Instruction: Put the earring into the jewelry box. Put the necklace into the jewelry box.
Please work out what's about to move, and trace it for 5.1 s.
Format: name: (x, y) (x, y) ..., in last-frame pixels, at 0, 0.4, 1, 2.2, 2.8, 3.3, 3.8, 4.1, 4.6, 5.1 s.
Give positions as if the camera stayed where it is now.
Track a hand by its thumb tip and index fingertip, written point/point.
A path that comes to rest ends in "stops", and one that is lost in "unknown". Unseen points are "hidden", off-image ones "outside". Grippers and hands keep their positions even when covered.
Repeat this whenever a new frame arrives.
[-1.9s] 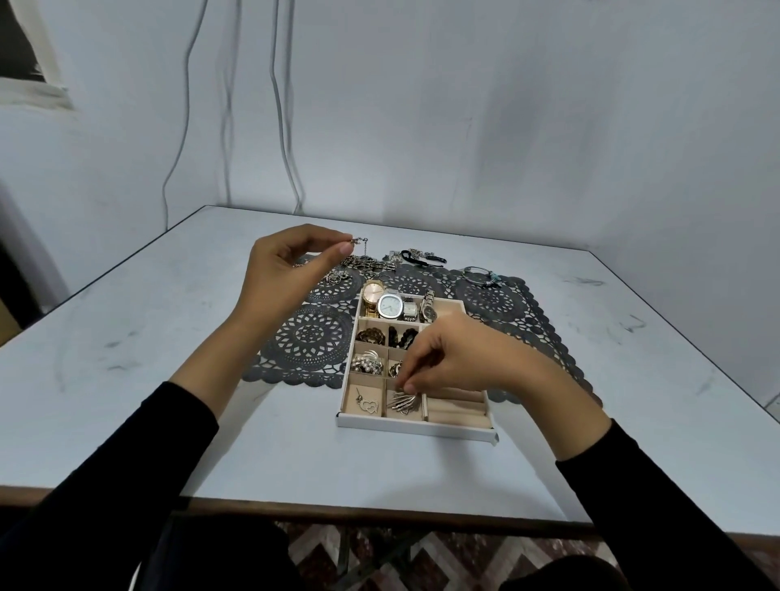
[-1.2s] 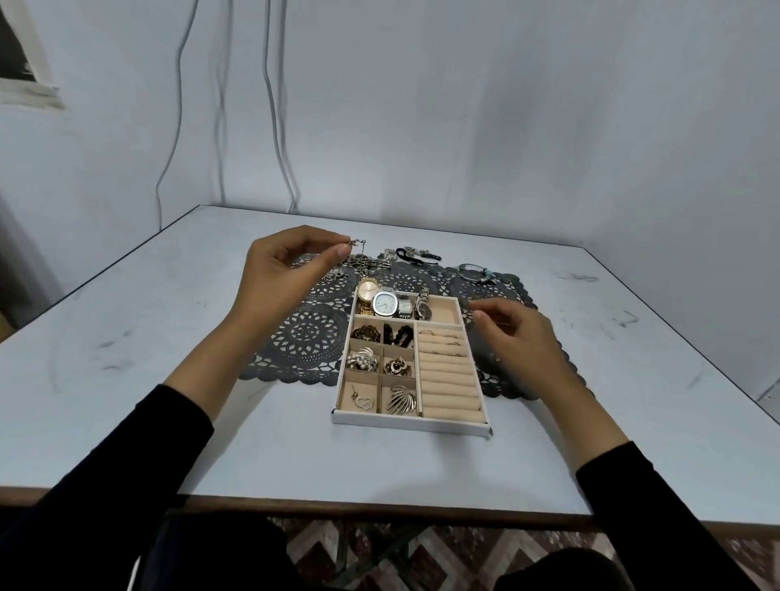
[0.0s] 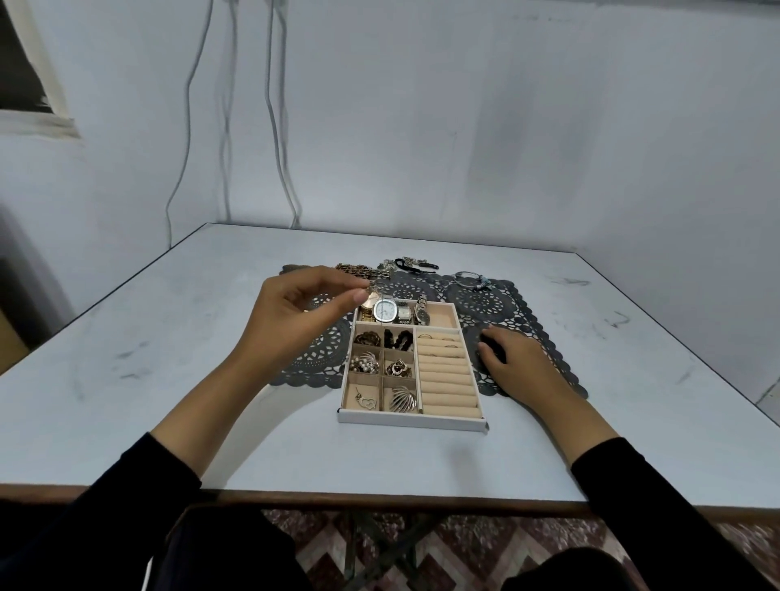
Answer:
silver dangling earring with blue stone: (375, 300) (375, 316) (381, 354) (370, 396) (361, 398) (361, 398) (361, 398) hidden hidden hidden
left hand: (363, 294)/(364, 284) (361, 311)/(364, 300) (363, 336)/(368, 329) (366, 390)/(381, 378) (345, 305)/(350, 287) (352, 297)/(346, 273) (367, 283)/(367, 263) (374, 274)/(375, 261) (367, 269)/(373, 263) (349, 266)/(356, 258)
right hand: (481, 344)/(482, 332) (481, 344)/(482, 330) (483, 344)/(481, 332) (482, 344)/(481, 332) (479, 320)/(480, 303) (453, 299)/(451, 282) (436, 282)/(431, 269) (425, 275)/(414, 266) (405, 270)/(395, 262) (405, 275)/(391, 273)

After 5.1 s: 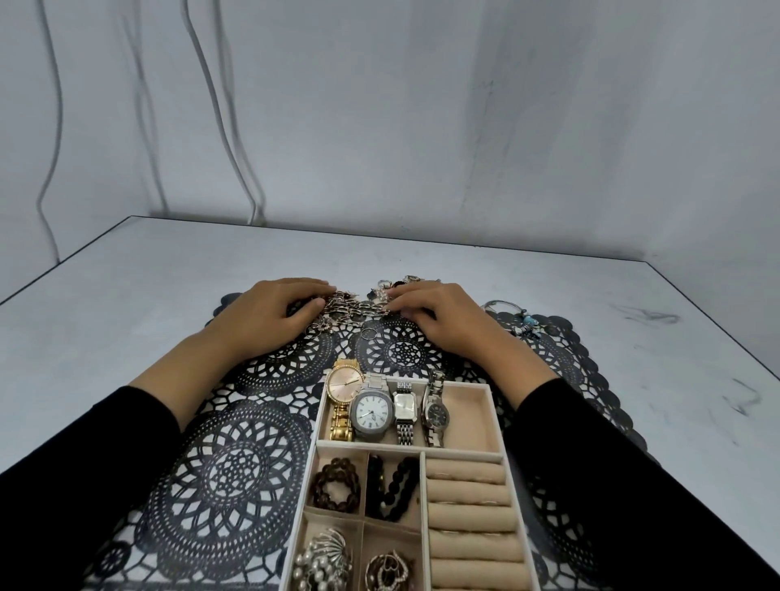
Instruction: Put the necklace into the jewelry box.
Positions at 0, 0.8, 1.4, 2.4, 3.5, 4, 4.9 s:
chunky silver chain necklace: (356, 308) (367, 313) (352, 307) (380, 310) (364, 309) (370, 303) (361, 307)
left hand: (323, 300)/(336, 284) (323, 301)/(336, 289) (319, 293)/(326, 287) (335, 304)/(344, 301) (309, 296)/(313, 299) (298, 258)/(304, 256) (296, 265)/(298, 262)
right hand: (408, 311)/(388, 308) (411, 317)/(404, 309) (383, 318)/(381, 317) (436, 292)/(431, 292) (424, 294)/(436, 293) (450, 261)/(456, 261) (415, 306)/(412, 303)

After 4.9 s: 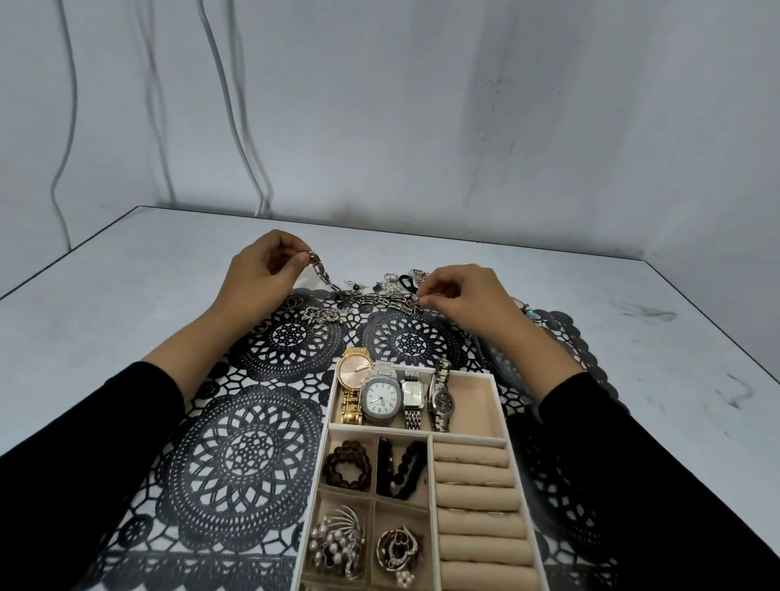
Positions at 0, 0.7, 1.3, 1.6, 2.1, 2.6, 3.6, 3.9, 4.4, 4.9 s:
chunky silver chain necklace: (369, 299) (364, 297) (371, 296) (374, 287) (381, 273) (390, 266) (411, 408) (408, 418) (401, 417) (397, 418)
left hand: (306, 256)/(309, 253) (311, 262)/(319, 259) (311, 265)/(315, 261) (309, 261)/(316, 258) (311, 256)/(317, 253) (309, 245)/(317, 238) (333, 346)/(344, 337) (340, 366)/(351, 356) (339, 391)/(348, 376) (342, 414)/(350, 394)
right hand: (421, 299)/(418, 295) (420, 308)/(408, 300) (433, 292)/(425, 286) (444, 275)/(434, 271) (455, 257)/(448, 248) (485, 240)/(480, 226) (507, 346)/(501, 328) (492, 370)/(483, 351) (474, 399)/(470, 383) (449, 409)/(445, 397)

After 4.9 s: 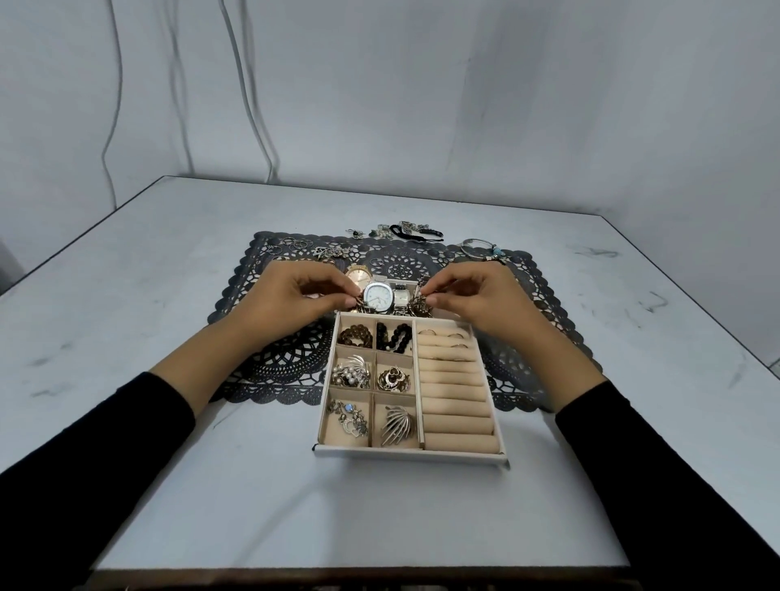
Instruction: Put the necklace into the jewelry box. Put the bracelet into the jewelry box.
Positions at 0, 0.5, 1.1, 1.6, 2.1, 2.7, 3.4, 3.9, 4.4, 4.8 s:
left hand: (350, 303)/(356, 290) (351, 299)/(356, 290) (356, 296)/(361, 286) (319, 279)/(326, 260) (334, 268)/(341, 240) (391, 241)/(401, 221) (410, 240)/(414, 237) (409, 239)/(413, 237) (405, 229)/(410, 229) (392, 219)/(396, 218)
right hand: (428, 301)/(424, 291) (434, 304)/(418, 296) (433, 304)/(421, 295) (490, 295)/(493, 277) (482, 285)/(487, 263) (477, 258)/(477, 245) (482, 258)/(478, 254) (480, 261)/(477, 259) (482, 255)/(477, 254) (488, 239)/(484, 235)

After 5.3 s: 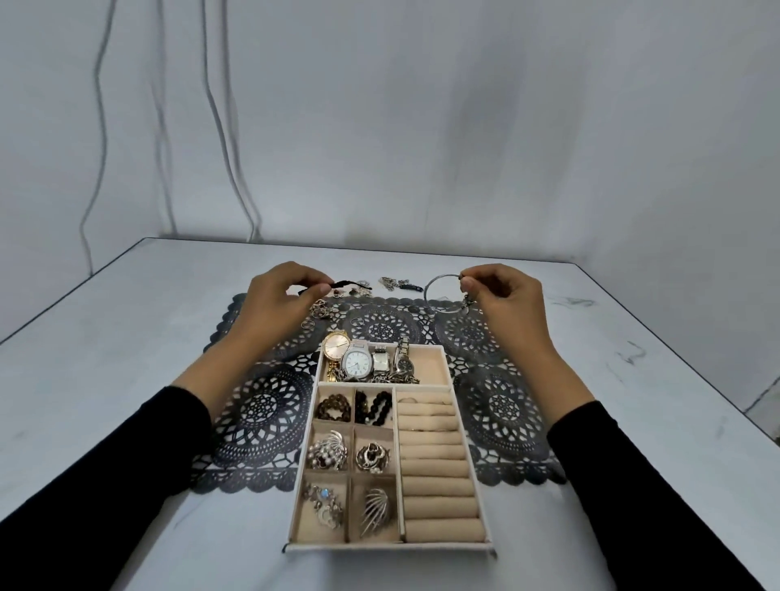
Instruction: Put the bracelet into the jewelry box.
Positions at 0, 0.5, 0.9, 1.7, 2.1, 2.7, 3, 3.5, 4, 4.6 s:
silver bangle with turquoise bead: (446, 294) (415, 330) (412, 352) (413, 361) (411, 362) (419, 365) stops
black cord bracelet: (344, 285) (334, 300) (343, 299) (349, 305) (350, 305) (363, 316) (388, 325) (414, 345) (421, 365) (419, 368)
left hand: (329, 285)/(331, 283) (319, 307)/(321, 302) (326, 307)/(327, 300) (333, 313)/(336, 303) (332, 315)/(334, 305) (347, 324)/(351, 313) (374, 330)/(381, 323) (407, 347)/(411, 340) (416, 369)/(422, 364) (410, 372)/(424, 364)
right hand: (464, 280)/(462, 275) (432, 314)/(431, 307) (428, 336)/(427, 330) (422, 346)/(420, 339) (419, 347)/(416, 339) (469, 351)/(467, 333) (489, 376)/(483, 353) stops

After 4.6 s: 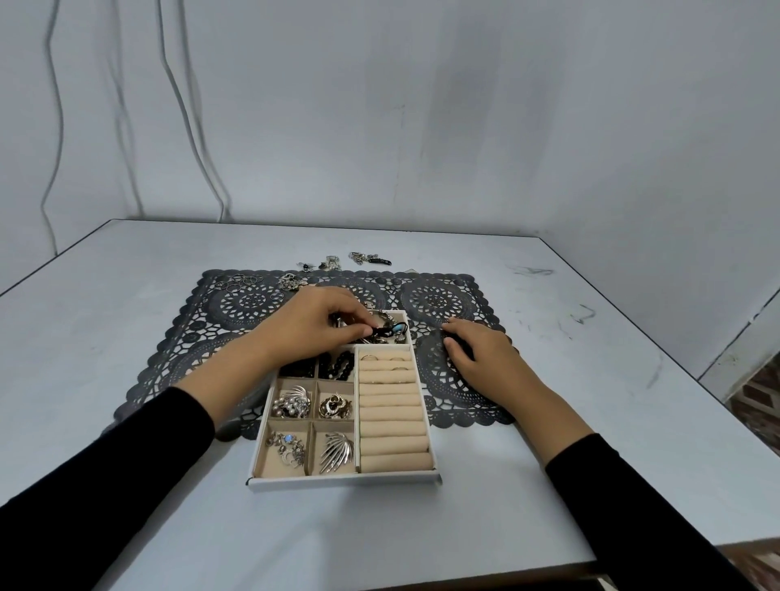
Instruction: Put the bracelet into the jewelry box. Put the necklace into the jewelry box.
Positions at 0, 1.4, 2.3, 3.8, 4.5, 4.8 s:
black cord bracelet: (381, 331) (365, 332) stops
silver chain with black bar: (378, 260) (378, 260) (373, 259) (372, 223) (368, 202) (369, 204)
dangling earring with black bead: (307, 266) (307, 266) (308, 263) (304, 236) (290, 235) (283, 247)
left hand: (371, 332)/(383, 323) (301, 280)/(302, 259) (303, 264)/(306, 263) (300, 226)/(305, 225) (286, 218)/(290, 216) (278, 229)/(282, 228)
right hand: (448, 337)/(441, 321) (397, 277)/(396, 263) (386, 262)/(380, 257) (383, 217)/(379, 213) (385, 191)/(380, 183) (387, 192)/(384, 182)

